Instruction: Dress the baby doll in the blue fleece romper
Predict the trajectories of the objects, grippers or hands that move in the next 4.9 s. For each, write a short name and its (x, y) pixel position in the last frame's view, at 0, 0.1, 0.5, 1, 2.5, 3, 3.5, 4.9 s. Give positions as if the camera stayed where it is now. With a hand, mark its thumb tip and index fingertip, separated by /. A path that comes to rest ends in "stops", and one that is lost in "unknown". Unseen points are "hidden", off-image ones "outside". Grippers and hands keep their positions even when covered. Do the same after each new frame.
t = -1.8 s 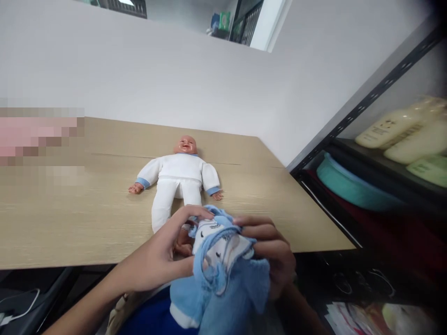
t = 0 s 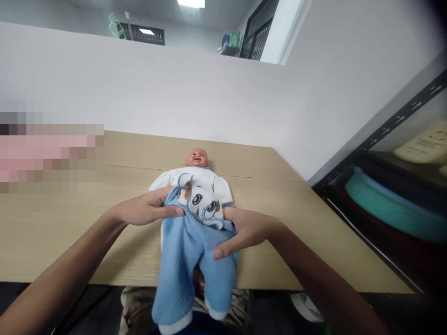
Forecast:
blue fleece romper: (197, 244) (191, 243) (195, 247) (194, 245) (187, 248) (189, 258) (191, 236) (188, 224)
left hand: (188, 212)/(191, 213) (186, 213)/(187, 216) (175, 242)/(177, 250) (159, 247)/(169, 249) (169, 237)/(166, 226) (171, 249)/(173, 234) (167, 227)/(171, 217) unknown

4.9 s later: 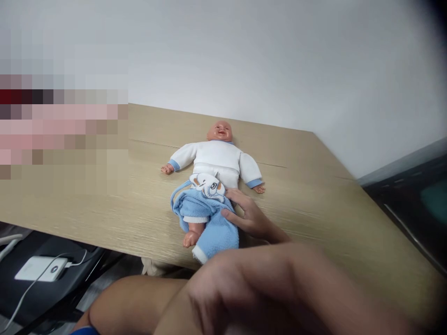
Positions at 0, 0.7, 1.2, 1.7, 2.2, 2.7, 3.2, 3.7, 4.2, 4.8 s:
blue fleece romper: (207, 212) (208, 212) (216, 229) (219, 221) (220, 220) (221, 222) (219, 223) (219, 223) (218, 222) (223, 226)
right hand: (221, 211)/(214, 199) (219, 211)/(213, 202) (223, 213)/(222, 203) (234, 210)/(233, 217) (243, 200)/(243, 200) (244, 197)/(239, 199) (235, 210)/(240, 198) (237, 209)/(237, 210) (240, 216)/(239, 221) (243, 239)/(232, 226)

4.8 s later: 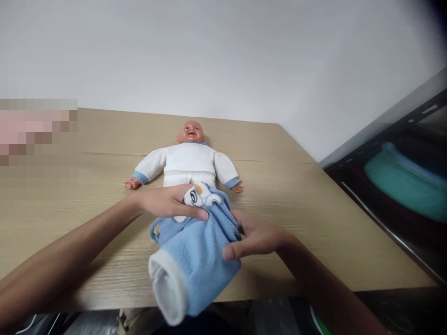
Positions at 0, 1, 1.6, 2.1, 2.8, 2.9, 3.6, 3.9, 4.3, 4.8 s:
blue fleece romper: (198, 244) (200, 222) (210, 234) (215, 247) (210, 232) (212, 232) (195, 225) (195, 217) (196, 212) (195, 205)
left hand: (211, 218)/(212, 216) (197, 224)/(205, 223) (207, 226)/(208, 216) (194, 245)/(205, 222) (206, 241)/(213, 209) (203, 239)/(214, 211) (189, 227)/(179, 209) (173, 212)/(167, 212) (184, 220)/(175, 200) (173, 183)/(176, 190)

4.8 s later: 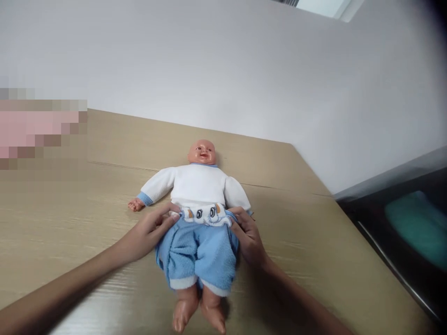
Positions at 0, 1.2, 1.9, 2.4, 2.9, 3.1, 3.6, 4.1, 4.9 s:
blue fleece romper: (200, 245) (199, 249) (201, 238) (199, 239) (196, 245) (198, 245) (199, 229) (198, 220) (196, 217)
left hand: (179, 216)/(181, 221) (175, 242)/(176, 229) (183, 209)/(178, 212) (183, 212)/(181, 209) (162, 236)/(167, 225) (170, 227)/(172, 223) (174, 201)/(178, 200) (178, 190)/(184, 188) (177, 186)/(177, 188)
right hand: (227, 219)/(224, 220) (223, 226)/(222, 225) (223, 202)/(223, 203) (213, 209)/(212, 205) (218, 214)/(219, 218) (224, 218)/(221, 222) (224, 211)/(223, 213) (221, 194)/(222, 194) (228, 195)/(222, 193)

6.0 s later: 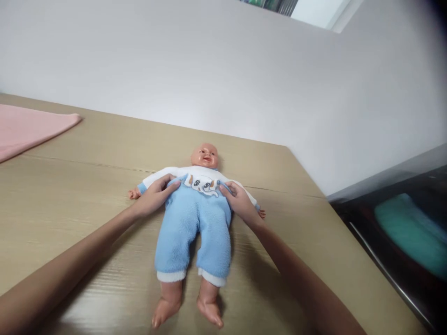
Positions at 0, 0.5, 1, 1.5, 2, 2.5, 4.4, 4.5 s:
baby doll in white outfit: (200, 197) (200, 197) (200, 197) (200, 193) (195, 188) (193, 190) (198, 192) (198, 192)
left hand: (182, 182)/(180, 187) (176, 185)/(174, 189) (177, 185)/(173, 189) (167, 180)/(167, 182) (166, 189)/(167, 188) (157, 181)/(159, 182) unknown
right hand: (218, 184)/(219, 189) (231, 193)/(229, 200) (230, 183)/(234, 184) (170, 175)/(158, 170) (171, 166)/(159, 158) (177, 170)/(170, 171) (196, 166)/(196, 168) (195, 168)/(197, 169)

